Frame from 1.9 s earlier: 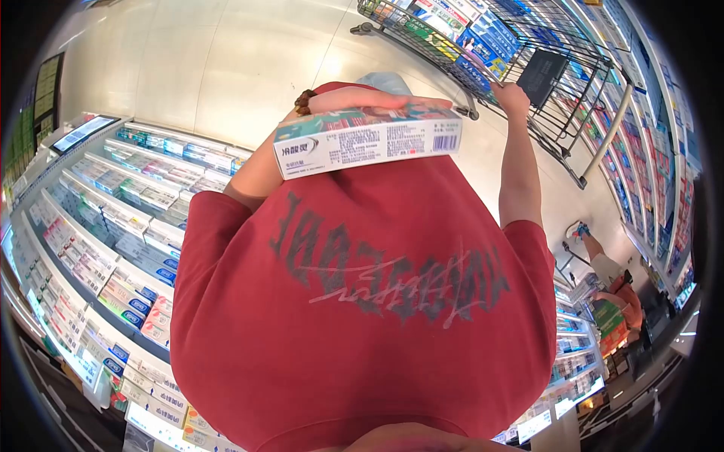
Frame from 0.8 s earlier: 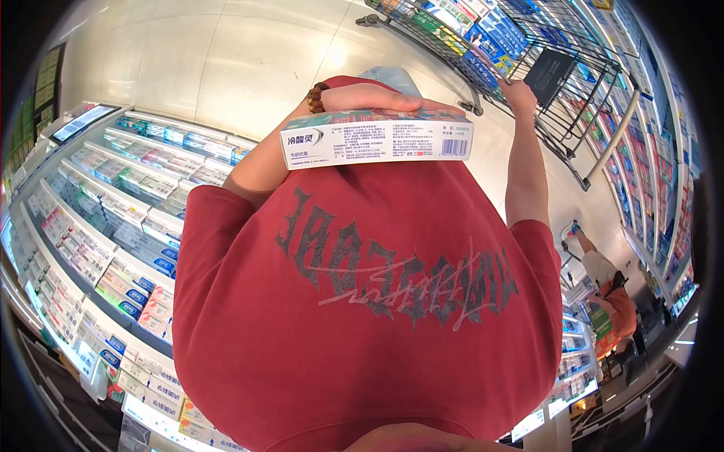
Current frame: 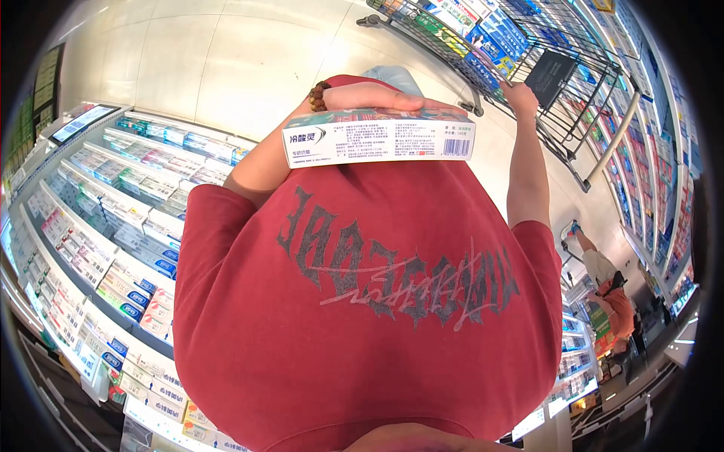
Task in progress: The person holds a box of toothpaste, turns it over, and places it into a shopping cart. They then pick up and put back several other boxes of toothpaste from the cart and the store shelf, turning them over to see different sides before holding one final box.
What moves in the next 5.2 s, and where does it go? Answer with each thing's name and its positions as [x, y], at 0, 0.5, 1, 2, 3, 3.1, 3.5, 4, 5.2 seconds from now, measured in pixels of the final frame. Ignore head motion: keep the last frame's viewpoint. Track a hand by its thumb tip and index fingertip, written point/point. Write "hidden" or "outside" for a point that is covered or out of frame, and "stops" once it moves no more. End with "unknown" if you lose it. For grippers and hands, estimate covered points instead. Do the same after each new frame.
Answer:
wire shopping cart: [511, 60] [512, 59] [512, 59] [513, 61] [510, 47] [512, 42] [534, 34] [520, 32] [513, 35]
white and teal illustrated toothpaste box: [379, 139] [378, 136] [378, 136] [382, 143] [423, 57] [436, 25] [481, 4] [454, 19] [448, 19]
left hand: [424, 101]/[455, 121] [420, 97]/[455, 115] [423, 98]/[456, 115] [424, 107]/[454, 119] [432, 27]/[437, 40] outside/[435, 4] outside outside [384, 5]/[389, 4]

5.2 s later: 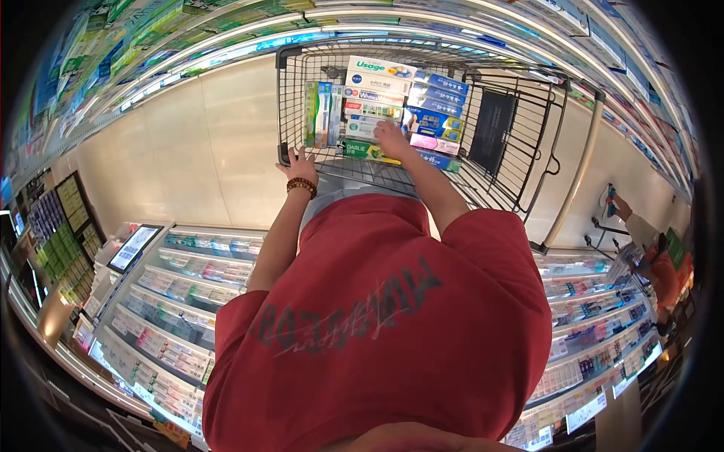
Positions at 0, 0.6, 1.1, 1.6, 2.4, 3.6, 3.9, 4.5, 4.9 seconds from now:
wire shopping cart: [430, 122] [428, 118] [421, 116] [412, 114] [414, 113] [418, 115] stops
white and teal illustrated toothpaste box: [371, 129] [367, 133] [347, 130] [347, 130] [347, 130] [347, 130] [347, 130] hidden hidden
white toothpaste box with green emblem: hidden hidden hidden hidden [351, 84] [374, 110] [383, 113] [368, 129] [369, 131]
right hand: [383, 142]/[376, 135] [378, 138]/[372, 124] outside unknown

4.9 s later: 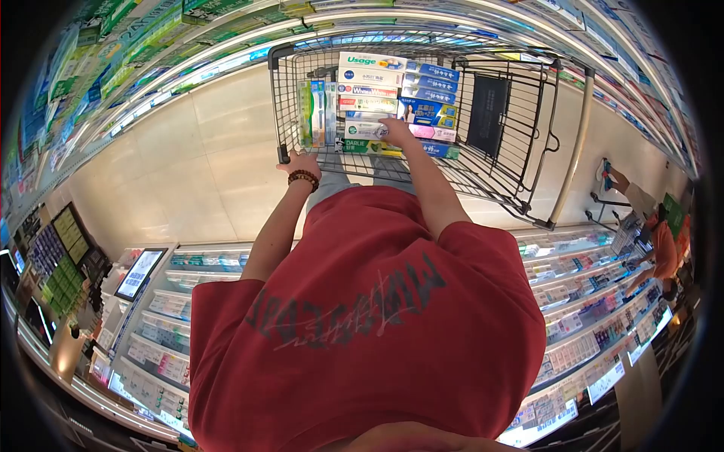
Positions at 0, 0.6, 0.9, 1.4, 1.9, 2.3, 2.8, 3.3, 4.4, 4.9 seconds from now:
wire shopping cart: [425, 113] [428, 113] [441, 120] [436, 126] [438, 123] [466, 122] [488, 124] [491, 125] [497, 122] [530, 166]
white toothpaste box with green emblem: [372, 131] [457, 165] stops
left hand: [313, 166]/[313, 156] [312, 167]/[314, 156] [311, 167]/[315, 157] [322, 177]/[320, 158] [339, 170]/[330, 161] [359, 167]/[344, 150] [377, 162]/[360, 146] outside unknown
right hand: [382, 139]/[379, 121] [460, 119]/[465, 109] [573, 177]/[588, 181] [557, 194]/[569, 189] [568, 178]/[570, 184] [582, 182]/[578, 188] [591, 184]/[587, 189] [592, 182]/[587, 189] [593, 184]/[589, 191] [597, 160]/[612, 164]

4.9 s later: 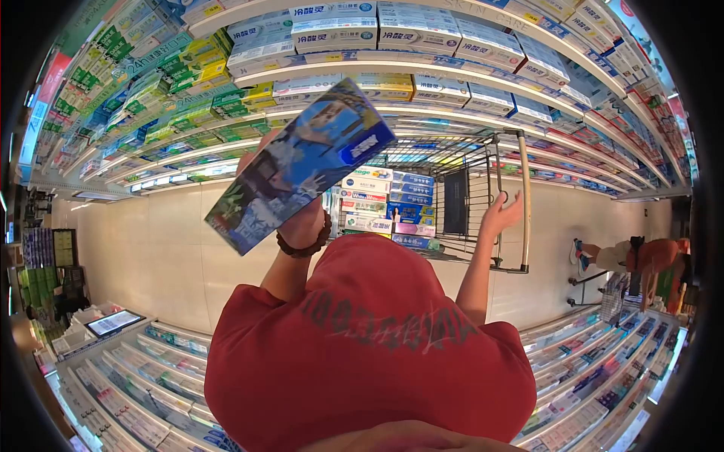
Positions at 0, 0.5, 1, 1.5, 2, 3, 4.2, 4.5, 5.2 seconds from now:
white and blue illustrated toothpaste box: [300, 165] [385, 214] [414, 213] [402, 248] [364, 239] [356, 243] [367, 249] [367, 253] [363, 258]
left hand: [311, 200]/[265, 150] [387, 235]/[368, 176] [373, 245]/[371, 182] [398, 286]/[427, 242] [386, 250]/[383, 214] [387, 251]/[378, 217] [396, 252]/[387, 225] [392, 258]/[387, 227] [388, 261]/[385, 232]
right hand: [503, 194]/[520, 192] [456, 201]/[443, 171] [473, 200]/[469, 170] [411, 213]/[419, 165] [420, 211]/[417, 210] [410, 245]/[414, 246] [411, 245]/[418, 250] [410, 242]/[413, 244] [412, 248]/[414, 250]

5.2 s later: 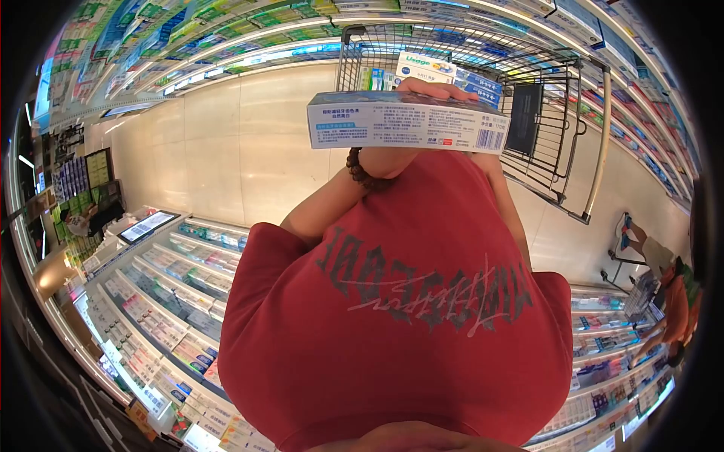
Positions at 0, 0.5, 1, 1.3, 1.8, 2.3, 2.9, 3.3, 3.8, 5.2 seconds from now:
white and blue illustrated toothpaste box: [407, 123] [412, 121] [407, 122] [405, 124] [406, 136] [402, 100] [395, 81] [419, 87] [410, 89] [391, 85]
left hand: [444, 141]/[444, 99] [446, 138]/[447, 96] [445, 145]/[445, 99] [444, 149]/[442, 101] [442, 139]/[434, 100] [422, 130]/[433, 101] [377, 83]/[411, 67] [431, 117]/[413, 79] [406, 93]/[407, 79] [368, 79]/[387, 64]
right hand: [468, 151]/[470, 154] [469, 151]/[470, 152] [469, 152]/[469, 150] [468, 152]/[468, 152] [467, 152]/[467, 152] [468, 152]/[469, 152] [468, 152]/[468, 152] [467, 152]/[467, 151] [466, 152]/[466, 152] [467, 143]/[466, 134]

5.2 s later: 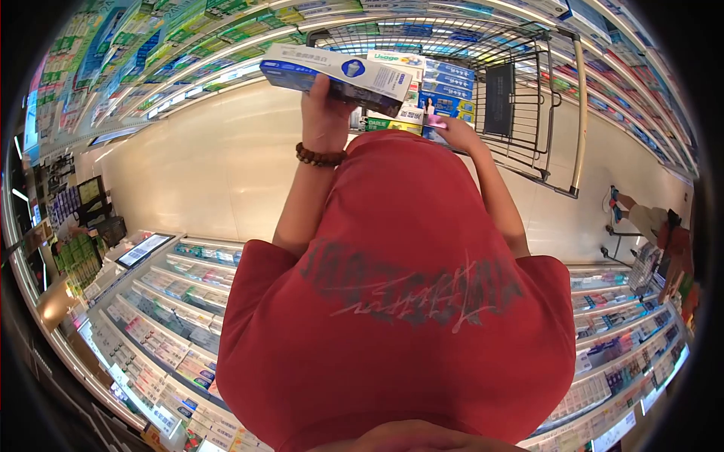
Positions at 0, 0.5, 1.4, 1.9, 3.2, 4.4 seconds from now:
white and blue illustrated toothpaste box: [336, 79] [362, 69] [379, 52] [377, 84] stops
left hand: [313, 77]/[334, 60] [339, 80]/[349, 45] [377, 89]/[372, 80] [367, 118]/[352, 88] [315, 160]/[309, 147] [347, 95]/[345, 86]
right hand: [439, 130]/[438, 122] [395, 70]/[380, 59] [382, 70]/[388, 61] [391, 111]/[379, 91] outside [366, 61]/[377, 52]

